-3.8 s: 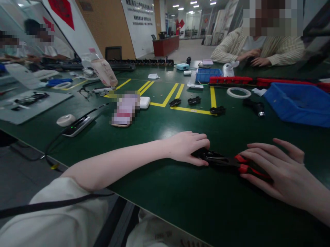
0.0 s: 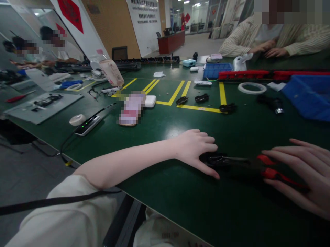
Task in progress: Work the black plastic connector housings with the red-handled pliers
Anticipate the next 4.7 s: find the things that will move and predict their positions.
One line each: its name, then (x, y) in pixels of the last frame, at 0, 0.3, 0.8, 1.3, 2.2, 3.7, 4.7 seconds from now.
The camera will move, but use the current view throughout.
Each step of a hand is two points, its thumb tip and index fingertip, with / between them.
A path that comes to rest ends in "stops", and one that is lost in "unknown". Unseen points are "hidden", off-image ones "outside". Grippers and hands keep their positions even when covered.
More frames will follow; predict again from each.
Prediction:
red-handled needle-nose pliers: hidden (264, 156) (263, 157) (260, 154) (252, 169) (254, 169) (251, 169)
left hand: (218, 178)/(206, 155) (218, 180)/(207, 156) (216, 181)/(206, 157) (214, 174)/(205, 157) (216, 176)/(203, 156) (216, 172)/(206, 155) (216, 172)/(206, 155)

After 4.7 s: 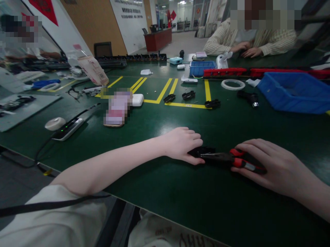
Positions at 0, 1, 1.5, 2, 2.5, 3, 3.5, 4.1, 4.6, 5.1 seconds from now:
red-handled needle-nose pliers: (233, 158) (235, 158) (243, 153) (258, 156) (257, 171) (232, 135) (227, 123) (230, 122) (234, 126) (234, 127)
black plastic connector housing: (202, 154) (201, 153) (202, 155) (204, 152) (203, 154) (198, 142) (197, 138) (206, 134) (207, 138) (206, 137)
left hand: (204, 164)/(195, 150) (204, 168)/(193, 149) (203, 173)/(188, 150) (206, 173)/(215, 147) (207, 163)/(221, 150) (199, 152)/(211, 126) (203, 148)/(206, 124) (216, 144)/(210, 123) (215, 149)/(211, 128) (218, 149)/(209, 129)
right hand: (238, 166)/(236, 152) (237, 166)/(238, 150) (244, 159)/(246, 137) (253, 159)/(256, 140) (256, 159)/(250, 154) (235, 133)/(229, 127) (224, 127)/(222, 120) (234, 118)/(227, 116) (237, 122)/(230, 121) (238, 122)/(231, 121)

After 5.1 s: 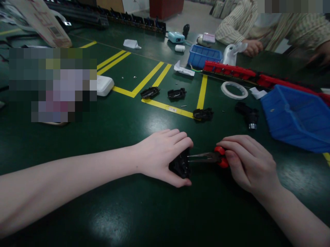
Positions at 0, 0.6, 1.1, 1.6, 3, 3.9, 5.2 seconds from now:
black plastic connector housing: (180, 164) (181, 165) (181, 164) (183, 165) (182, 171) (182, 169) (182, 164)
left hand: (190, 188)/(188, 152) (192, 188)/(188, 152) (193, 189)/(189, 152) (195, 192)/(191, 152) (197, 206)/(189, 158) (197, 202)/(190, 156) (192, 187)/(190, 151)
right hand: (225, 152)/(218, 147) (222, 153)/(216, 150) (222, 153)/(215, 151) (221, 150)/(213, 153) (223, 153)/(217, 158) (225, 154)/(217, 156) (224, 154)/(216, 149)

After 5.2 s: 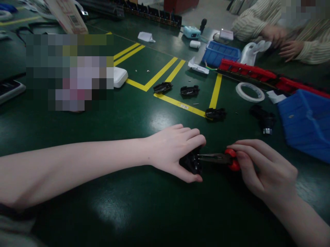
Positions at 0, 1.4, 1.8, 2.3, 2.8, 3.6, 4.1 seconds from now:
red-handled needle-nose pliers: (229, 159) (225, 159) (232, 152) (232, 149) (236, 152) (229, 164) (231, 166)
black plastic connector housing: (191, 161) (189, 160) (190, 158) (191, 155) (191, 155) (192, 156) (193, 156)
left hand: (201, 184)/(201, 150) (196, 182)/(198, 152) (196, 178)/(205, 147) (196, 176)/(211, 142) (197, 175)/(209, 144) (196, 178)/(206, 151) (195, 177)/(205, 151)
right hand: (236, 156)/(228, 150) (233, 155)/(225, 149) (240, 148)/(232, 143) (236, 146)/(232, 140) (238, 155)/(244, 148) (230, 175)/(231, 161) (234, 175)/(248, 149)

